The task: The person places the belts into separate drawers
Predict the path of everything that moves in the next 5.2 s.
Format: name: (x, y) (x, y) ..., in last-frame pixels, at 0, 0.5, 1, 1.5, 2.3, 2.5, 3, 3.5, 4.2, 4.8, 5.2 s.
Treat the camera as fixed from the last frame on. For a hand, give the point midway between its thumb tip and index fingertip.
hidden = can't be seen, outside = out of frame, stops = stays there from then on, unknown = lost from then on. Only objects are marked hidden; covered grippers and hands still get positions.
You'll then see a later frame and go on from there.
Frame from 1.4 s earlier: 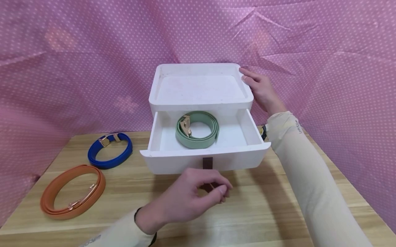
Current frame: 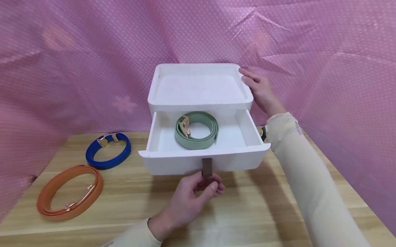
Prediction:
white drawer with brown tab: (205, 154) (206, 154) (206, 154) (205, 153) (204, 148) (204, 147) (204, 146) (204, 146) (204, 144) (205, 140) (205, 140)
left hand: (216, 182) (213, 169) (213, 168) (212, 166) (210, 161) (210, 160) (210, 159) (210, 158) (210, 155) (211, 153) (212, 152)

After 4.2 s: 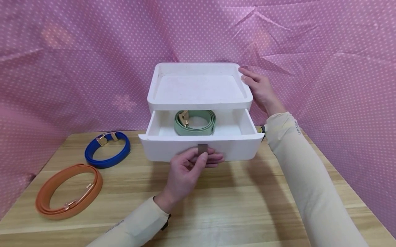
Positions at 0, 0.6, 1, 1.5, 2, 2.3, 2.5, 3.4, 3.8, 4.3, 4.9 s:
left hand: (207, 154) (209, 151) (209, 150) (208, 151) (208, 151) (208, 150) (209, 149) (210, 146) stops

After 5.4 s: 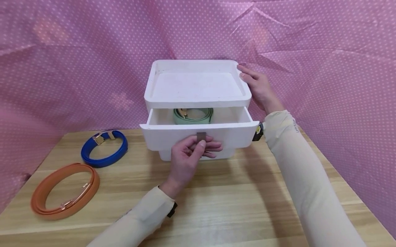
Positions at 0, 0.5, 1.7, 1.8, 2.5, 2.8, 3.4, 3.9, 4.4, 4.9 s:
left hand: (206, 141) (206, 140) (206, 137) (206, 137) (204, 135) (205, 135) (205, 133) stops

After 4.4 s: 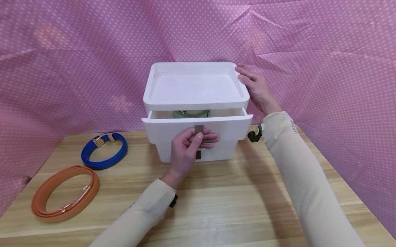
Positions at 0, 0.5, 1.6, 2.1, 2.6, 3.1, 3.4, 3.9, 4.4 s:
left hand: (203, 133) (203, 132) (203, 130) (203, 129) (203, 129) (202, 129) (202, 128) (201, 126) (201, 124)

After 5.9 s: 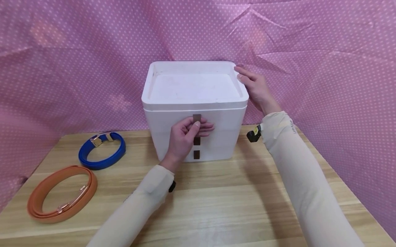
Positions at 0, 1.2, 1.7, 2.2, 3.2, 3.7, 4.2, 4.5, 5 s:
left hand: (201, 122) (206, 150) (203, 150) (199, 145) (199, 145) (199, 147) (198, 150) (199, 151) (198, 154)

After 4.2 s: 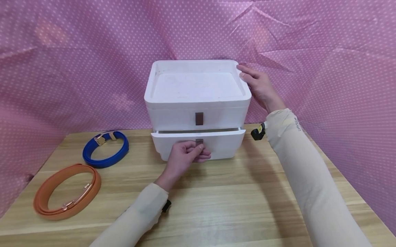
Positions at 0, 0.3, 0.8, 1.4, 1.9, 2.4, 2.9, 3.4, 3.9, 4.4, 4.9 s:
left hand: (201, 148) (201, 149) (201, 152) (203, 153) (204, 155) (203, 156) (204, 155) (204, 157) (204, 158) stops

